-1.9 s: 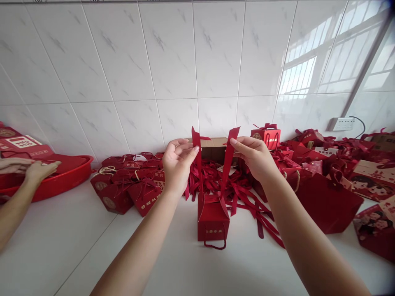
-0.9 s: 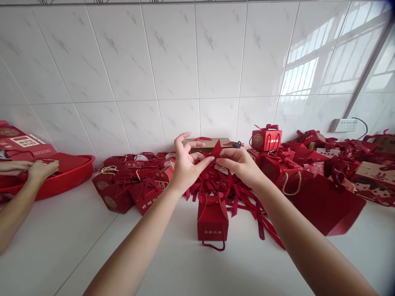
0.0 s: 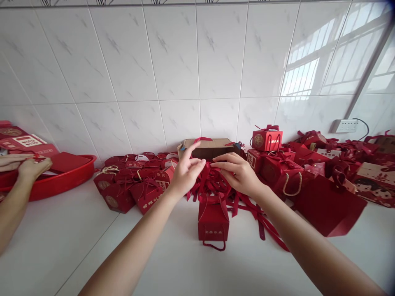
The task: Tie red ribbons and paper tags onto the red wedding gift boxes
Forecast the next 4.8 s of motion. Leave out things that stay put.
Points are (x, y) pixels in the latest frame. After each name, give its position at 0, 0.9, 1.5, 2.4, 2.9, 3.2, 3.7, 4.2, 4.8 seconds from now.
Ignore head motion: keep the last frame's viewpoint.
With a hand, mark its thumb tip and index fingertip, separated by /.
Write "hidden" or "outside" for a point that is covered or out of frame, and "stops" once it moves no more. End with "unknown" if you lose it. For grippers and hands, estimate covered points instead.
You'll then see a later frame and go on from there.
small red gift box with rope handles: (213, 220) (213, 220) (214, 221) (213, 219) (214, 220) (215, 222) (217, 223) (221, 224) (223, 222)
red satin ribbon: (209, 169) (213, 206) (212, 201) (214, 208) (215, 207) (219, 197) (212, 203) (211, 206) (219, 196)
left hand: (206, 161)/(202, 142) (178, 205)/(182, 204) (207, 206)/(209, 199) (205, 202)/(188, 211) (204, 199)/(199, 196) (214, 196)/(213, 181) (212, 210)/(214, 192) (208, 205)/(199, 218) (219, 185)/(220, 184)
right hand: (220, 169)/(209, 168) (257, 204)/(253, 197) (217, 214)/(212, 192) (229, 207)/(239, 216) (232, 194)/(237, 209) (224, 192)/(225, 200) (216, 207)/(218, 211) (215, 201)/(217, 207) (216, 204)/(225, 216)

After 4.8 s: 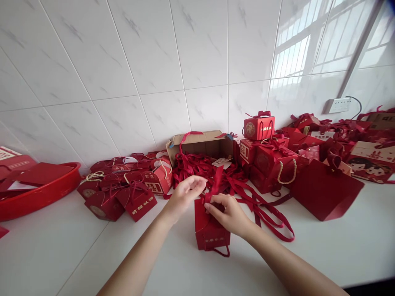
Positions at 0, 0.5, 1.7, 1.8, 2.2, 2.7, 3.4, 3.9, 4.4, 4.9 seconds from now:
small red gift box with rope handles: (212, 227) (213, 229) (206, 232) (207, 233) (203, 237) (203, 238) (204, 239) (203, 239) (205, 241) (206, 242)
red satin ribbon: (209, 196) (207, 203) (206, 207) (206, 207) (203, 209) (200, 215) (203, 218) (203, 216) (206, 217) (206, 217)
left hand: (207, 184)/(210, 182) (207, 207)/(203, 207) (202, 208)/(203, 209) (201, 209)/(202, 209) (199, 210)/(202, 212) (196, 207)/(200, 213) (197, 217)/(194, 222) (204, 210)/(194, 215) (208, 214)/(195, 218) (209, 220)/(203, 217)
right hand: (206, 205)/(217, 217) (210, 203)/(212, 198) (211, 210)/(205, 206) (217, 213)/(208, 198) (209, 208)/(206, 196) (218, 217)/(197, 220) (222, 222)/(198, 230) (216, 213)/(207, 215) (217, 204)/(217, 201) (213, 204)/(218, 206)

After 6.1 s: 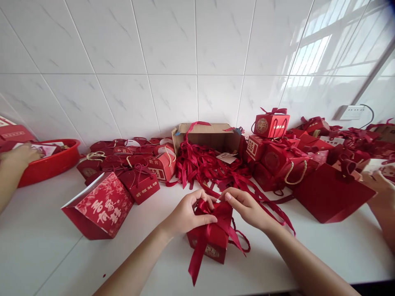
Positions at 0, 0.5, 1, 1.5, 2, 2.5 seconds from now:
left hand: (219, 220)/(208, 209) (213, 211)/(206, 215) (217, 217)/(207, 218) (216, 215)/(195, 216) (216, 217)/(201, 220) (214, 211)/(206, 211)
right hand: (225, 194)/(227, 207) (221, 205)/(231, 213) (222, 206)/(237, 213) (222, 205)/(236, 213) (221, 200)/(234, 208) (230, 276)/(225, 202)

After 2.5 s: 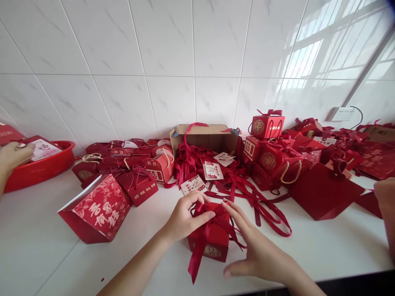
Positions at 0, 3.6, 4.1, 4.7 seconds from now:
small red gift box with rope handles: (209, 236) (276, 136) stops
red satin ribbon: (211, 215) (287, 127) stops
red floral gift box with gold characters: (97, 210) (190, 199) (188, 187) (188, 187)
dark red handle strap: hidden hidden (213, 152) (226, 177)
left hand: (213, 211)/(205, 211) (180, 188)/(180, 186) (206, 152)/(204, 148) (215, 176)/(220, 180)

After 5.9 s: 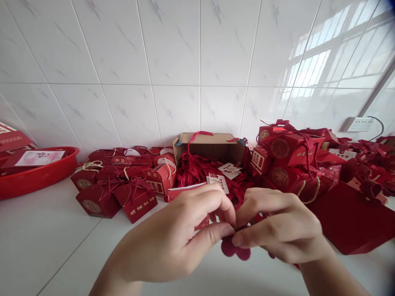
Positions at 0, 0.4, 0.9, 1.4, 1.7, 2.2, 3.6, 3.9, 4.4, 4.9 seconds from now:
red floral gift box with gold characters: (194, 201) (194, 201) (190, 210) (217, 182) (223, 186) (224, 192) (236, 188) (213, 222) (241, 195) (240, 198)
dark red handle strap: (235, 243) (223, 227) (225, 205) (228, 173) (230, 175) (224, 179) (223, 172) (203, 188) (219, 204) (223, 206)
left hand: (230, 224)/(226, 238) (219, 211)/(219, 222) (182, 207)/(185, 180) (204, 165)/(188, 163) (209, 166)/(193, 152) (214, 174)/(216, 176) (209, 176)/(203, 179) (201, 172)/(191, 155) (220, 195)/(234, 195) (225, 198)/(244, 196)
right hand: (250, 236)/(235, 252) (237, 217)/(224, 234) (227, 206)/(221, 209) (224, 179)/(224, 177) (229, 180)/(230, 179) (226, 184)/(227, 181) (243, 172)/(259, 170) (226, 219)/(239, 217) (243, 213)/(257, 218) (246, 208)/(264, 206)

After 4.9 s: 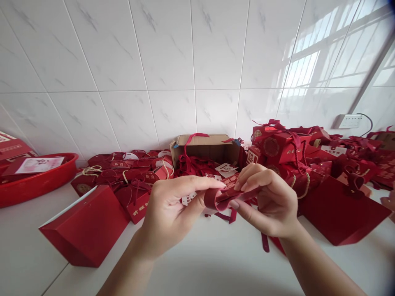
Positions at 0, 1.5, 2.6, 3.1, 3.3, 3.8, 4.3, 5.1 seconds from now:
red floral gift box with gold characters: (227, 192) (222, 179) outside outside stops
dark red handle strap: (212, 200) (212, 201) outside hidden hidden hidden hidden hidden
dark red handle strap: hidden hidden hidden hidden hidden (216, 210) (218, 195) (221, 184)
left hand: (213, 193)/(228, 190) (212, 198)/(222, 195) unknown
right hand: (233, 202)/(246, 198) (232, 199)/(250, 215) outside (387, 157)/outside (366, 147)/(383, 147) (206, 203)/(210, 203) (224, 190)/(224, 192) (237, 175)/(232, 178)

